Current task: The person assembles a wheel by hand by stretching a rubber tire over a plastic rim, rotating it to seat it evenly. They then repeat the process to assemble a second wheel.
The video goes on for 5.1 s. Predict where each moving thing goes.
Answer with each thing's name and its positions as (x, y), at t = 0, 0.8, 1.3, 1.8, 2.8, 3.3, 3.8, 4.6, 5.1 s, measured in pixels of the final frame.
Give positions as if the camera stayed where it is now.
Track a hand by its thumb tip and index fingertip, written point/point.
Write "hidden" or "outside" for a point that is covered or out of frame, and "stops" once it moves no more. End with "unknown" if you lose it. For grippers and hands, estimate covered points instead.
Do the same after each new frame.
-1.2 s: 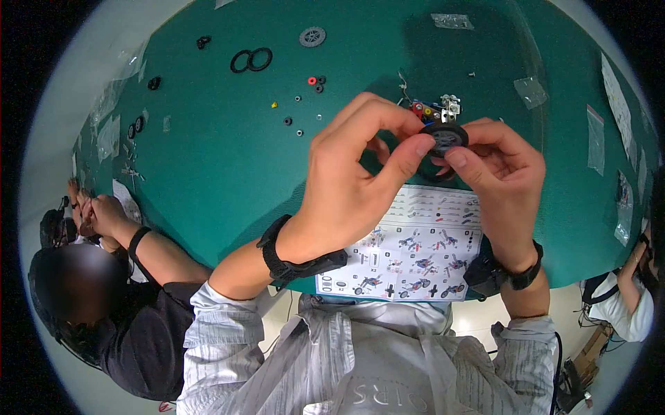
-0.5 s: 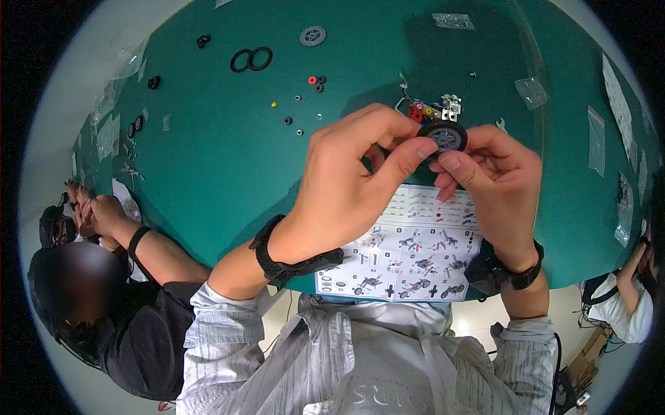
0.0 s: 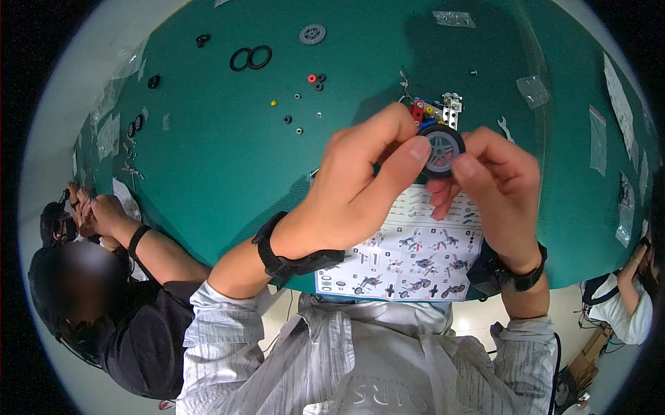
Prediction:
gray wheel with black tire: (439, 151) (428, 127) (444, 154) (369, 68) (427, 131) (431, 142) (438, 133) (470, 180) (465, 185)
black rubber tire ring: hidden hidden hidden (397, 144) (465, 126) (470, 148) (458, 136) (482, 189) (473, 193)
left hand: (420, 149)/(406, 158) (417, 145)/(414, 120) (424, 158)/(407, 182) (344, 85)/(352, 87) (415, 145)/(408, 128) (419, 150)/(414, 135) (417, 152)/(417, 130) (432, 210)/(435, 173) (433, 219)/(433, 174)
right hand: (456, 165)/(448, 167) (479, 137)/(460, 143) (462, 155)/(458, 148) (444, 152)/(445, 133) (484, 156)/(486, 142) (494, 155)/(499, 139) (470, 148)/(474, 129) (483, 197)/(513, 191) (467, 199)/(505, 180)

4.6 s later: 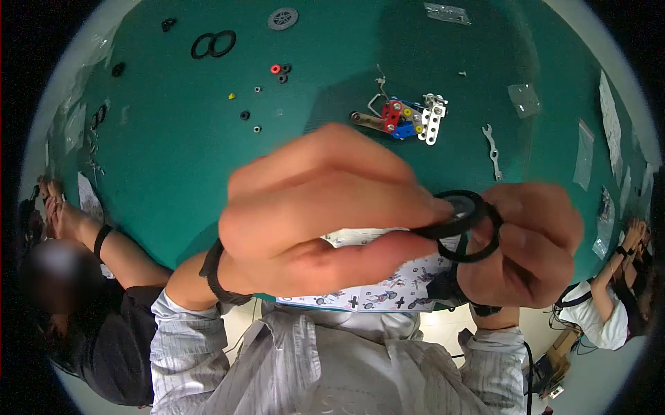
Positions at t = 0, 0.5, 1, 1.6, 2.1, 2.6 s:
gray wheel with black tire: (452, 214) (445, 218) (454, 225) (452, 226) (458, 242) (462, 258)
black rubber tire ring: (468, 230) (455, 233) (454, 240) (446, 237) (448, 251) (447, 260)
left hand: (402, 245)/(410, 204) (403, 259)/(408, 205) (408, 256)/(422, 210) (407, 248)/(418, 209) (417, 272)/(419, 231) (424, 308)/(430, 250)
right hand: (464, 229)/(502, 232) (445, 234)/(491, 210) (446, 232)/(488, 224) (431, 249)/(493, 227) (422, 269)/(483, 269) (412, 288)/(477, 311)

